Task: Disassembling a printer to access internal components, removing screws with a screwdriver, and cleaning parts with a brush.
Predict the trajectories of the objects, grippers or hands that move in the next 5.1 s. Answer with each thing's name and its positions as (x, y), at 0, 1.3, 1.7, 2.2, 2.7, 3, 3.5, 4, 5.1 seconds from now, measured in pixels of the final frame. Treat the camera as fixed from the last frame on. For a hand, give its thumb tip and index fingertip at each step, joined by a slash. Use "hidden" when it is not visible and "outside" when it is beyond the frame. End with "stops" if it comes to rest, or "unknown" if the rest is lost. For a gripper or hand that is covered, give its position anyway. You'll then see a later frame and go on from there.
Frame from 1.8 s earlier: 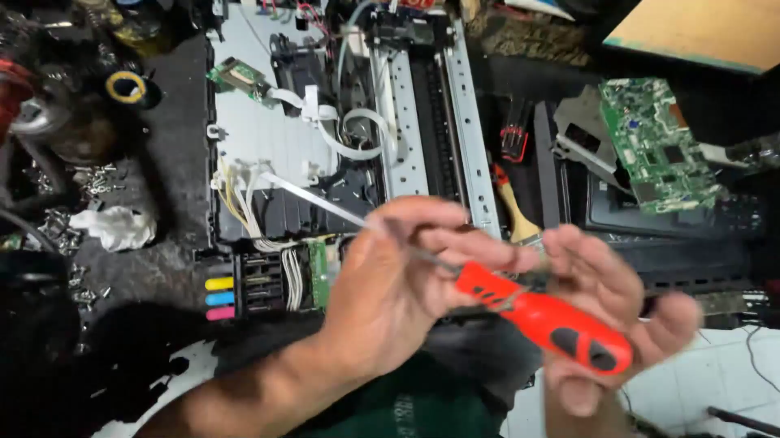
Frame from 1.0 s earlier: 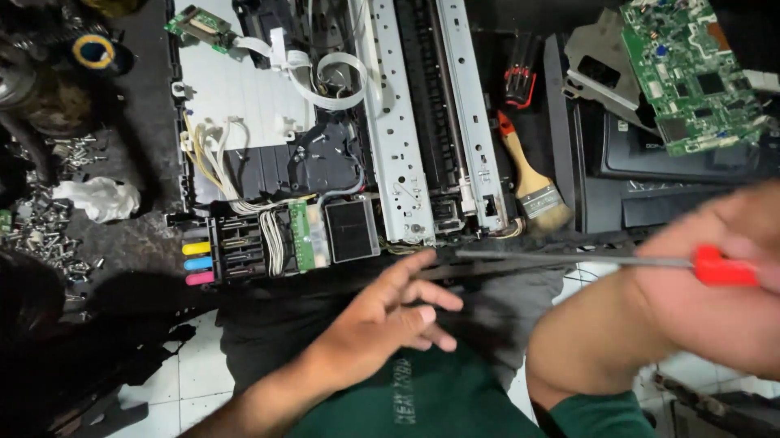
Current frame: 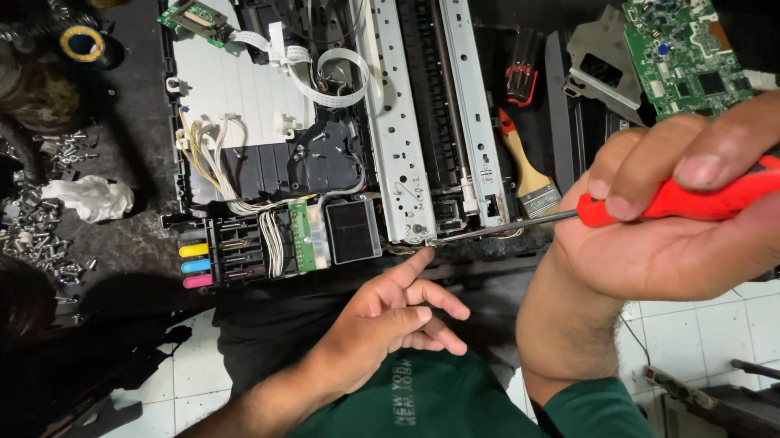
red-handled long screwdriver: (634, 206) (586, 208) (577, 208) (577, 201) (586, 209) (589, 225) (586, 222) (586, 227) (587, 241)
left hand: (429, 303)/(433, 245) (352, 266)/(435, 249) (359, 270)/(431, 245) (361, 272)/(432, 245) (361, 269)/(428, 243) (362, 269)/(428, 244) (364, 273)/(426, 244) (367, 274)/(424, 242) (381, 275)/(423, 241)
right hand: outside/(696, 172) (680, 250)/(705, 119) (679, 267)/(654, 149) (672, 199)/(627, 126) (694, 231)/(614, 120) (663, 285)/(639, 156) (652, 264)/(619, 149) (653, 303)/(620, 165) (647, 306)/(623, 191)

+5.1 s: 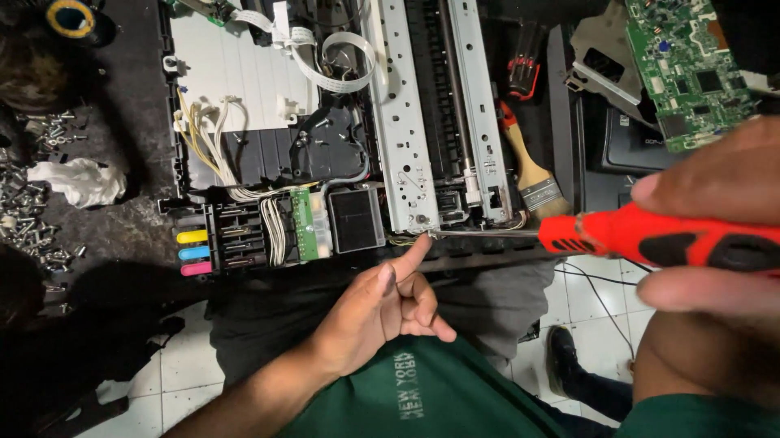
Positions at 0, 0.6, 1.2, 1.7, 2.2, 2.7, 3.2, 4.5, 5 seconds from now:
red-handled long screwdriver: (595, 234) (586, 241) (597, 246) (593, 220) (586, 233) (583, 216) outside (778, 156) (767, 173)
left hand: (385, 266)/(426, 233) (385, 268)/(425, 236) (384, 273)/(433, 243) (387, 268)/(435, 241) (393, 263)/(433, 232) (390, 262)/(431, 232) (418, 282)/(435, 232) (507, 308)/(497, 222) (504, 306)/(489, 217)
right hand: (652, 299)/(633, 184) (633, 293)/(657, 189) (609, 279)/(659, 240) (584, 238)/(623, 200) (576, 251)/(612, 230) (615, 247)/(613, 185) outside outside outside

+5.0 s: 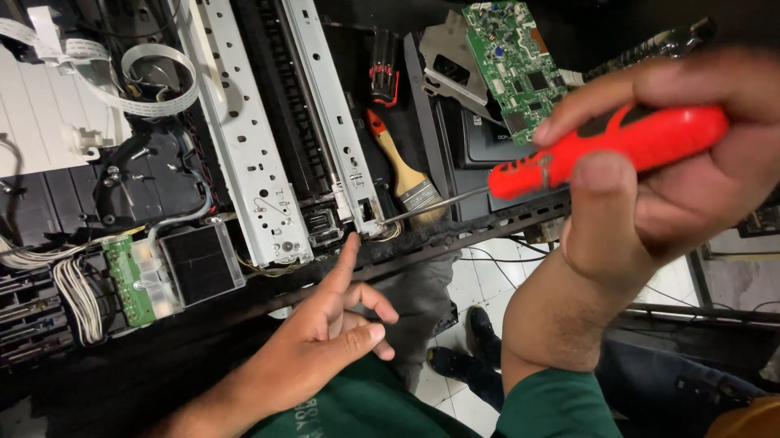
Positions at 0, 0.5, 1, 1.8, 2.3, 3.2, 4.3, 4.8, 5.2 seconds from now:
red-handled long screwdriver: (539, 172) (505, 231) (518, 182) (519, 184) (507, 189) (505, 176) (377, 163) (365, 157) (365, 157)
left hand: (373, 327)/(351, 233) (374, 325)/(354, 230) (376, 324)/(357, 228) (370, 319)/(352, 228) (368, 334)/(375, 262) outside outside/(427, 344) unknown
right hand: (602, 127)/(663, 81) (569, 268)/(600, 205) (517, 134)/(612, 92) (528, 176)/(579, 125) (509, 169)/(575, 77) (535, 207)/(568, 197) (379, 185)/(384, 159) (425, 208)/(428, 177) (380, 245)/(394, 164)

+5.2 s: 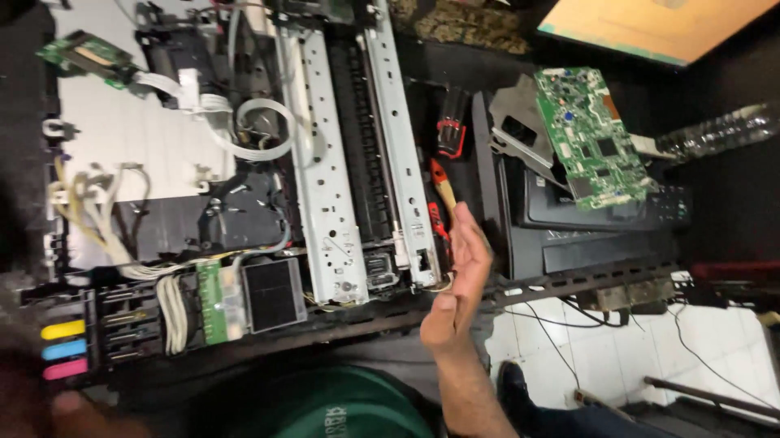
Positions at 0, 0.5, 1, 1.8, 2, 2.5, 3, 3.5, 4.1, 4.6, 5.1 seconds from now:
black and red folding multi-bit screwdriver: (452, 123) (452, 123) (452, 123) (452, 123) (452, 123) (459, 110) (449, 130) (445, 135) (494, 166) (493, 201) (485, 251)
right hand: (448, 309)/(465, 226) (446, 296)/(460, 220) (481, 296)/(475, 220) (446, 182)/(439, 149) (444, 186)/(439, 154) (438, 149)/(439, 114) (449, 139)/(443, 118) (458, 158)/(457, 130) (518, 214)/(523, 180) (538, 255)/(528, 226) (502, 296)/(470, 266)

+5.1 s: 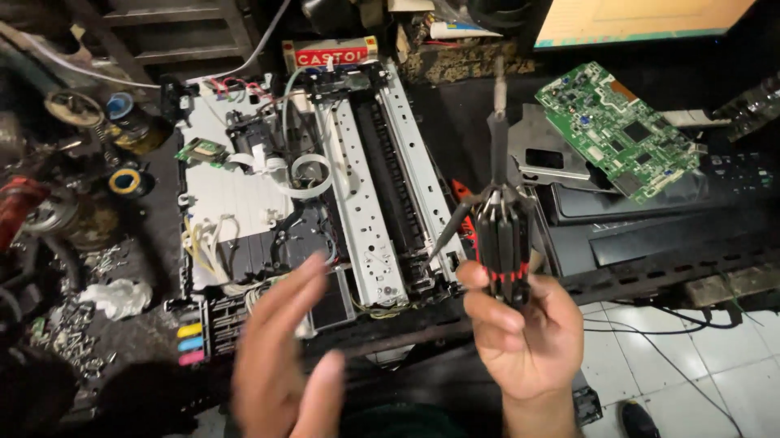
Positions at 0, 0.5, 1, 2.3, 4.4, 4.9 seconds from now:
black and red folding multi-bit screwdriver: (503, 243) (418, 291) (419, 347) (391, 311) (584, 341) (398, 220)
left hand: (329, 361)/(313, 286) (378, 259)/(438, 247) (398, 296)/(446, 348) (422, 323)/(409, 295) outside/(484, 393) (399, 395)/(412, 377)
right hand: (524, 279)/(487, 256) (461, 318)/(438, 299) (502, 303)/(467, 292) (411, 344)/(414, 318) (578, 305)/(607, 353) (389, 219)/(430, 189)

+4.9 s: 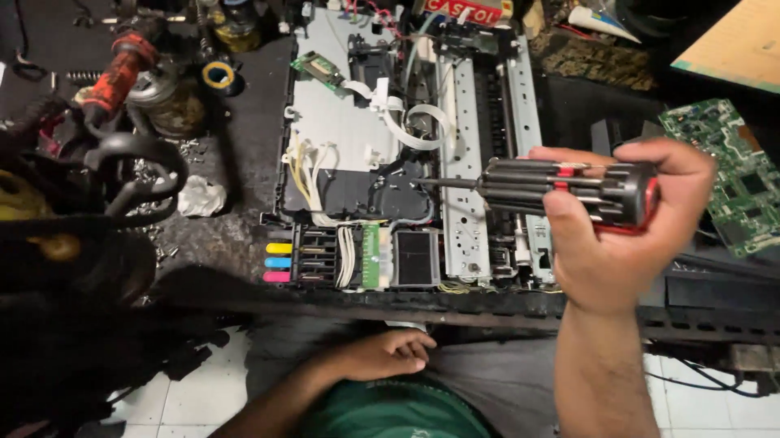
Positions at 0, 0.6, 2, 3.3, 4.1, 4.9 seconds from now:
black and red folding multi-bit screwdriver: (563, 190) (563, 194) (694, 285) (677, 293) (628, 248) (597, 274)
left hand: (422, 365)/(434, 351) (425, 367)/(439, 354) (478, 355)/(490, 325) (510, 349)/(520, 325) (455, 363)/(474, 331) (560, 300)/(551, 241)
right hand: (556, 186)/(626, 166) (563, 191)/(630, 166) (774, 291)/(737, 251) (660, 304)/(667, 258) (559, 259)/(595, 229) (543, 292)/(559, 232)

